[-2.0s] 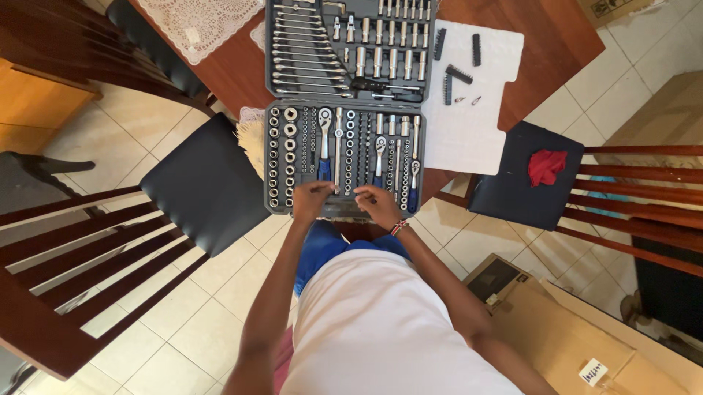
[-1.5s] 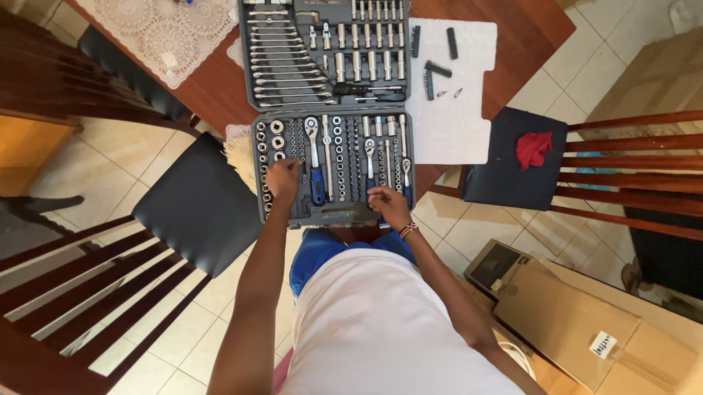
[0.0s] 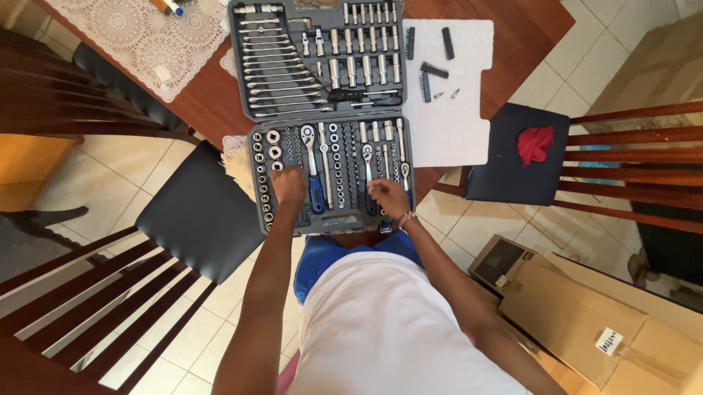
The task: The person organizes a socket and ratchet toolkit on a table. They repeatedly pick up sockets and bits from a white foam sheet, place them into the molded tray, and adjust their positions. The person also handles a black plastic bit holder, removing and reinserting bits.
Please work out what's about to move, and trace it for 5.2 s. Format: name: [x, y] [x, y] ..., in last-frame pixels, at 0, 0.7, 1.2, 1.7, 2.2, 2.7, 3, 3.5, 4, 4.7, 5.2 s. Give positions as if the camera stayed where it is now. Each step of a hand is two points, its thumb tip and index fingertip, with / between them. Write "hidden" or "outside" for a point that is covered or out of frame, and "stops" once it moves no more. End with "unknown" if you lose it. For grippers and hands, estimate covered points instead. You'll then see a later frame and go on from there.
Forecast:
small silver bit socket: [438, 95] [438, 95] [411, 129] [381, 165] [349, 205] [324, 207] [296, 187] hidden hidden hidden hidden
left hand: [302, 172]/[301, 175] [325, 198]/[321, 189] [341, 203]/[341, 195] [358, 195]/[353, 183] [347, 207]/[342, 202] [320, 208]/[320, 205] [294, 189]/[291, 188] [290, 181]/[286, 183] [284, 181]/[285, 182] [293, 177]/[288, 179] [312, 197]/[312, 183]
right hand: [372, 191]/[371, 186] [439, 109]/[439, 100] [437, 96]/[441, 96] [388, 153]/[387, 156] [351, 196]/[348, 200] [340, 207]/[328, 211] [343, 208]/[335, 208] [353, 204]/[347, 203] [357, 201]/[351, 201] [382, 178]/[377, 179] [436, 96]/[440, 96]

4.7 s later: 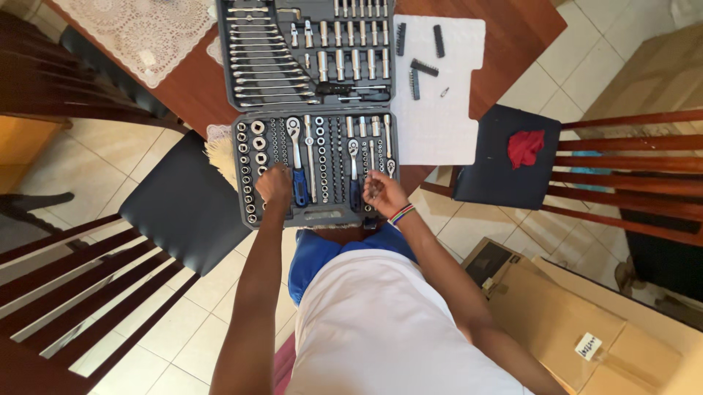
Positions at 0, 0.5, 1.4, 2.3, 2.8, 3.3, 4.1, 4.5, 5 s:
small silver bit socket: [445, 91] [445, 91] hidden [289, 178] hidden hidden hidden hidden hidden
left hand: [287, 169]/[283, 170] [306, 189]/[306, 175] [334, 179]/[332, 174] [286, 181]/[283, 179] [282, 176]/[281, 176] [282, 169]/[276, 173] [303, 183]/[300, 177] [347, 190]/[346, 184] [334, 199]/[331, 193]
right hand: [377, 172]/[372, 173] [435, 91]/[438, 91] [403, 120]/[404, 113] [329, 201]/[325, 195] [357, 191]/[355, 188] [358, 191]/[356, 188] [380, 177]/[377, 176] [415, 103]/[424, 93] [416, 85]/[425, 87]

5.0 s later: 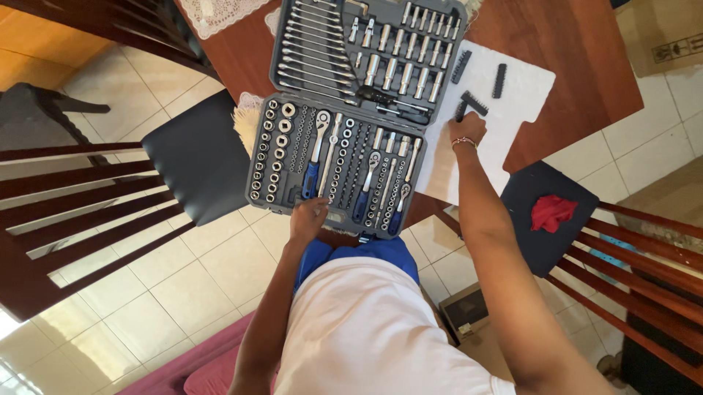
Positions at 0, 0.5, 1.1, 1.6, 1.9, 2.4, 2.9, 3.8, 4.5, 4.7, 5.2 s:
black plastic bit holder strip: [460, 111] [365, 185] [285, 182] [264, 128] [265, 118] [261, 122] [256, 125] hidden hidden hidden hidden
left hand: [327, 206]/[327, 199] [333, 197]/[333, 194] [292, 177]/[290, 176] [267, 129]/[263, 127] [269, 123]/[264, 124] [264, 132]/[264, 117] [258, 139]/[261, 113] [267, 121]/[259, 121] [262, 137]/[254, 136] [259, 141]/[253, 141] [252, 137]/[244, 134]
right hand: [452, 119]/[461, 123] [374, 185]/[369, 189] [285, 213]/[288, 182] [300, 203]/[301, 189] [307, 202]/[312, 191] [314, 196]/[318, 186] [315, 196]/[318, 184] [315, 199]/[319, 187] [319, 203]/[323, 190] [320, 203]/[324, 191] [330, 197]/[332, 185]

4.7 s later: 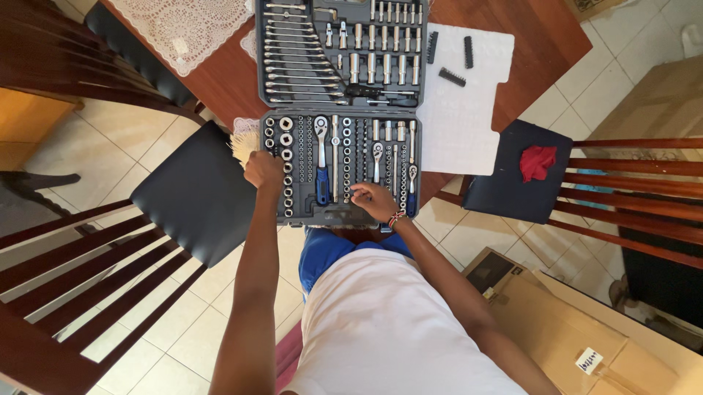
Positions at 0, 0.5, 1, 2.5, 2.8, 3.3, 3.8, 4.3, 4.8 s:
left hand: [275, 159]/[268, 161] [263, 158]/[253, 158] [276, 158]/[254, 153] [265, 133]/[257, 134] [271, 149]/[267, 152] [275, 156]/[272, 154] [275, 151]/[273, 156] [292, 200]/[289, 202] [308, 223]/[304, 223]
right hand: [353, 201]/[352, 189] [359, 192]/[357, 181] [362, 190]/[360, 179] [367, 187]/[364, 177] [372, 186]/[370, 176] [387, 171]/[386, 164] [384, 176]/[382, 168] [369, 191]/[367, 183] [365, 207]/[362, 197]

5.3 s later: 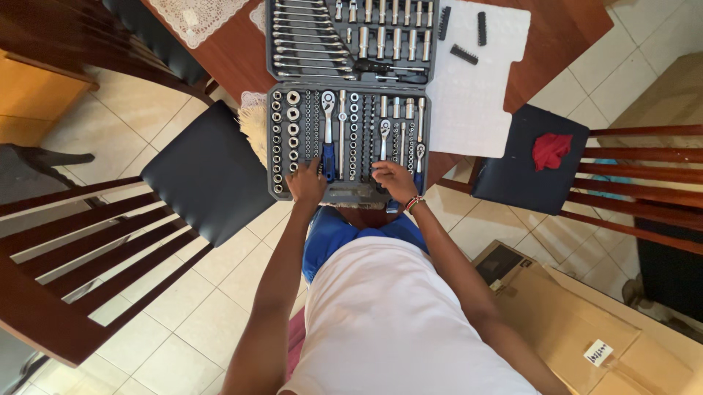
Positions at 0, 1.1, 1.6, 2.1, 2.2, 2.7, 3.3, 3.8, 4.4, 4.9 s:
left hand: [321, 178]/[317, 160] [312, 187]/[305, 166] [296, 168]/[299, 159] [313, 179]/[312, 167] [310, 179]/[312, 166] [293, 171]/[296, 163] [307, 178]/[311, 164] [308, 178]/[311, 162] [312, 182]/[307, 170] [314, 193]/[305, 181]
right hand: [376, 176]/[374, 167] [380, 178]/[378, 168] [380, 177]/[378, 167] [380, 176]/[377, 167] [379, 176]/[376, 167] [379, 175]/[377, 166] [382, 171]/[380, 162] [431, 111]/[440, 100] [475, 52]/[488, 39] [479, 34]/[489, 29]

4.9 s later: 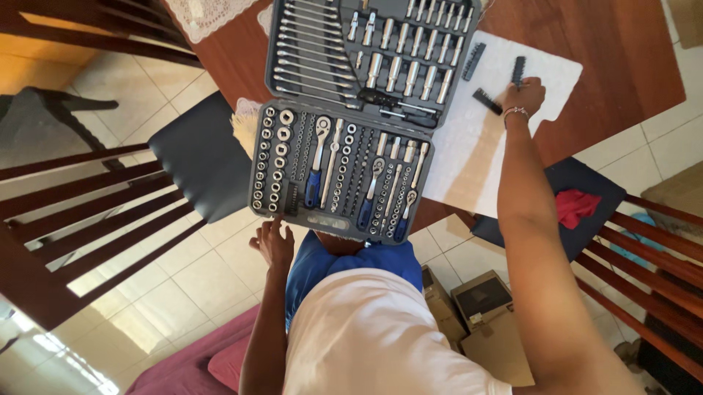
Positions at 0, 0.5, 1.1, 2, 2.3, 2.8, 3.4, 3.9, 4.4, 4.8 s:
black plastic bit holder strip: [517, 72] [508, 112] [404, 236] [293, 235] [285, 230] [277, 214] [279, 221] [278, 223] [276, 228] [283, 219]
left hand: [288, 229]/[281, 215] [292, 226]/[285, 215] [296, 223]/[296, 212] [300, 233]/[301, 231] [288, 219]/[287, 213] [280, 212]/[277, 200] [282, 214]/[279, 211] [271, 218]/[269, 215] [282, 232]/[272, 213] [286, 224]/[275, 210]
right hand: [512, 82]/[525, 79] [497, 122]/[499, 129] [397, 245]/[402, 242] [308, 248]/[308, 237] [303, 248]/[302, 235] [321, 243]/[323, 231] [324, 239]/[324, 228] [328, 241]/[329, 230] stops

